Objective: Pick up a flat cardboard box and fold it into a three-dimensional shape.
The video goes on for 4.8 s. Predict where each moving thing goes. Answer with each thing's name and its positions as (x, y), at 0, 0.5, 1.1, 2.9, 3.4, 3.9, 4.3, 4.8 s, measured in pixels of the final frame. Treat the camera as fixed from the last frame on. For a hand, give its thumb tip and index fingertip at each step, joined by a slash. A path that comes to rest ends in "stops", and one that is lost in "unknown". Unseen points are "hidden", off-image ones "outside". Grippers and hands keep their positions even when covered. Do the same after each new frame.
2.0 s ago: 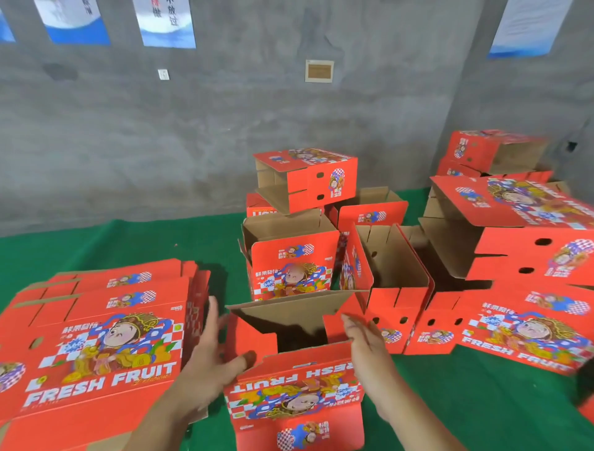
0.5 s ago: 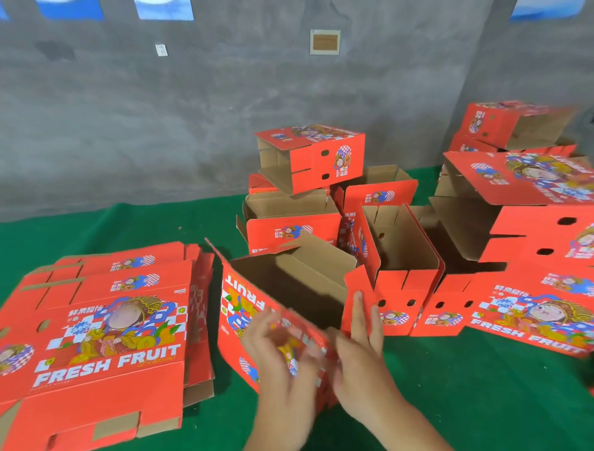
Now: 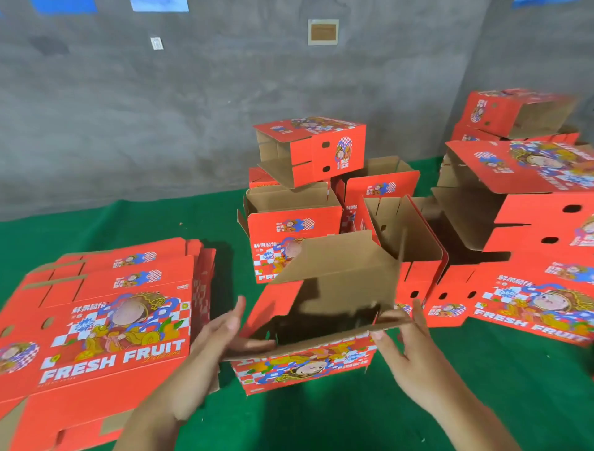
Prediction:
red fruit cardboard box: (314, 321) (319, 339) (337, 319) (335, 335) (330, 341) (332, 327) (334, 329) (335, 338)
right hand: (372, 330)/(367, 323) (390, 313)/(389, 345) (412, 306)/(393, 299) (402, 334)/(406, 352) (383, 324)/(418, 279) (297, 331)/(317, 276) (377, 306)/(428, 266) (388, 292)/(383, 288)

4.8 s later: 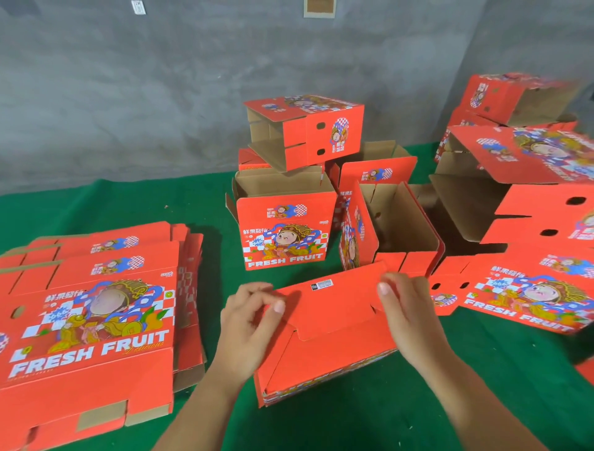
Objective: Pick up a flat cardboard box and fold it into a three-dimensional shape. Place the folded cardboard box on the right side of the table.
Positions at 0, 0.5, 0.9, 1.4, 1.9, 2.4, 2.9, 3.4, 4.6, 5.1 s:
red fruit cardboard box: (327, 333) (327, 341) (311, 336) (310, 367) (419, 388) (528, 375) (528, 324) (485, 315) (478, 290) (427, 310)
left hand: (283, 302)/(285, 302) (242, 291)/(279, 305) (212, 315)/(224, 298) (195, 313)/(222, 312) (313, 363)/(335, 347) (404, 358)/(392, 345) (341, 374)/(339, 360) (341, 370)/(341, 358) (441, 348)/(433, 340) unknown
right hand: (384, 286)/(377, 280) (359, 282)/(387, 260) (385, 287)/(383, 301) (370, 347)/(384, 313) (333, 438)/(350, 354) outside/(392, 406) (402, 337)/(408, 329) (421, 352)/(439, 375) unknown

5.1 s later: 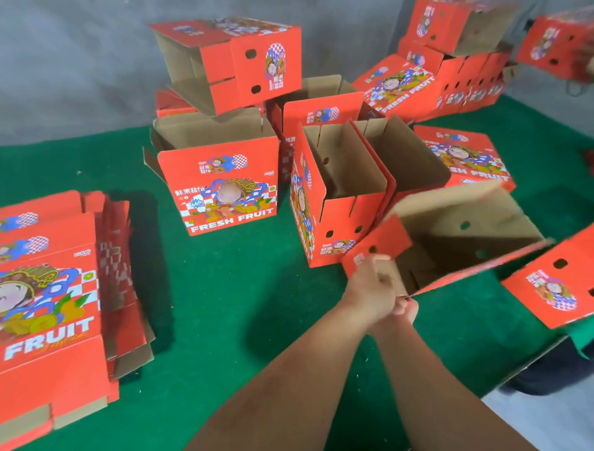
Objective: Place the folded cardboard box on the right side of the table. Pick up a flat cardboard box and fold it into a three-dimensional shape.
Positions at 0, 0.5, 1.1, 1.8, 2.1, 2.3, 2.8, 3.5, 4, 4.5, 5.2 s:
red fruit cardboard box: (446, 243) (469, 250) stops
red fruit cardboard box: (48, 316) (48, 316) (48, 316) outside (24, 321) (103, 251) (204, 251) (199, 268) (244, 293) (202, 303) (236, 284)

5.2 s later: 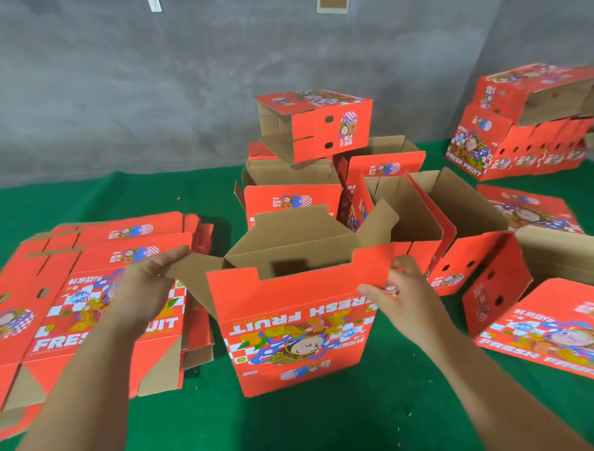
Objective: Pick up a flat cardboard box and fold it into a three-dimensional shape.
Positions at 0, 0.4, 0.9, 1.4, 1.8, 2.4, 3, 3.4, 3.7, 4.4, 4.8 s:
red fruit cardboard box: (297, 302) (294, 311) (300, 312) (297, 313) (289, 309) (292, 318) (303, 317) (288, 257) (298, 233) (395, 99) (388, 157)
left hand: (174, 278)/(190, 248) (204, 303)/(184, 274) (190, 304)/(194, 281) (199, 299)/(200, 274) (223, 317)/(239, 275) (232, 255)/(243, 271) (225, 262)/(218, 265) (185, 253)/(196, 246) (235, 266)/(236, 255) (385, 219)/(382, 195) (356, 260)/(361, 253)
right hand: (362, 289)/(367, 286) (359, 290)/(351, 292) (363, 296)/(362, 315) (342, 295)/(352, 282) (327, 280)/(317, 237) (336, 260)/(331, 262) (331, 255)/(349, 240) (366, 223)/(355, 233) (378, 244)/(387, 223) (408, 193)/(425, 142) (393, 226)/(392, 201)

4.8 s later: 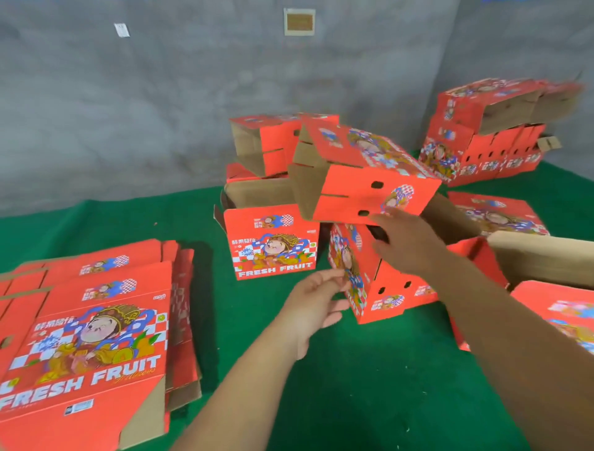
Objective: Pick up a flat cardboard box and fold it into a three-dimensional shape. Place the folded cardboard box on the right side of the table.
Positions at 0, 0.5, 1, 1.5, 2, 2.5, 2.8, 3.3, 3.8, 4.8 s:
red fruit cardboard box: (79, 353) (79, 353) (34, 355) (158, 297) (220, 333) (233, 352) (255, 394) (329, 368) (301, 361) (273, 330)
left hand: (342, 280)/(346, 272) (232, 316)/(225, 298) (157, 361)/(139, 341) (231, 333)/(220, 313) (155, 337)/(156, 339) (177, 327)/(214, 324) (172, 334)/(221, 348) (239, 367)/(214, 327) (185, 344)/(145, 315) (212, 334)/(191, 312)
right hand: (375, 242)/(372, 216) (243, 331)/(235, 292) (190, 354)/(206, 325) (267, 292)/(264, 284) (325, 293)/(319, 281) (308, 287)/(321, 262) (323, 284)/(318, 279) (340, 292)/(342, 250) (366, 299)/(373, 267) (364, 293)/(357, 262)

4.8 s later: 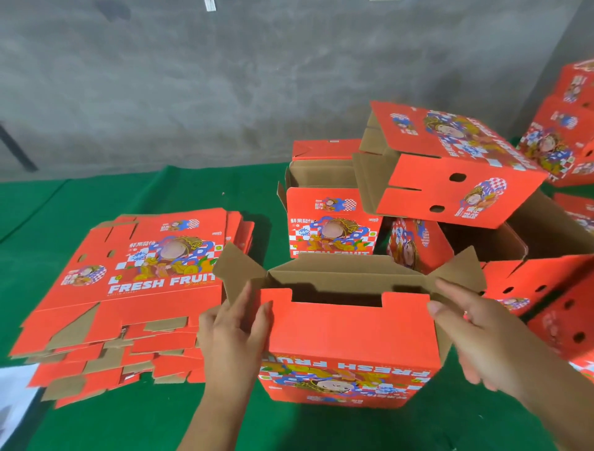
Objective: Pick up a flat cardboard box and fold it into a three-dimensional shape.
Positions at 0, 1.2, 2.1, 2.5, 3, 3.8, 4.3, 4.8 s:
red fruit cardboard box: (348, 330) (362, 322) (362, 362) (364, 378) (358, 372) (352, 329) (391, 332) (498, 335)
left hand: (266, 307)/(250, 283) (302, 320)/(313, 282) (314, 306)/(306, 293) (321, 311)/(322, 299) (323, 331)/(291, 300) (272, 303)/(283, 301) (319, 338)/(305, 307) (483, 367)/(439, 340)
right hand: (433, 298)/(430, 262) (376, 320)/(406, 260) (435, 335)/(424, 288) (426, 318)/(414, 338) (376, 342)/(392, 299) (415, 325)/(417, 276) (453, 376)/(456, 338) (408, 431)/(430, 398)

